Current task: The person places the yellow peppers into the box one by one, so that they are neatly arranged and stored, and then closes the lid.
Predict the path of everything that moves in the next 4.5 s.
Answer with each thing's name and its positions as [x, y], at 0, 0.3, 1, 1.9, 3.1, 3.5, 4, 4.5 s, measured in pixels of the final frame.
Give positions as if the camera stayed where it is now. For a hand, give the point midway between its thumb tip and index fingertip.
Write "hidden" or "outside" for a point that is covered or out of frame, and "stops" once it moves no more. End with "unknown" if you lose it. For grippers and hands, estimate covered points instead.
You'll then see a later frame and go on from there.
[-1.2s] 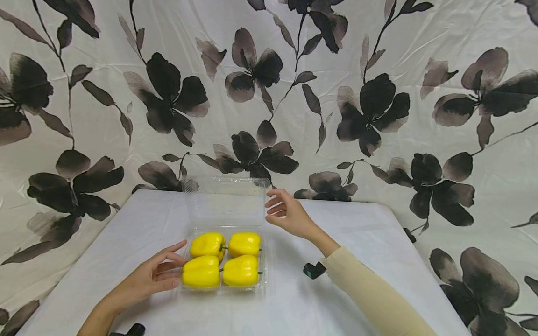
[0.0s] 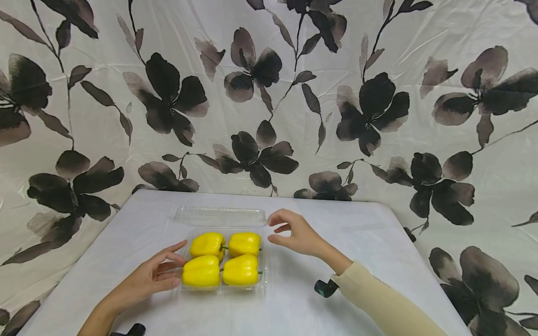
right hand: [260, 230] [260, 235] [261, 246] [261, 258] [260, 264] stops

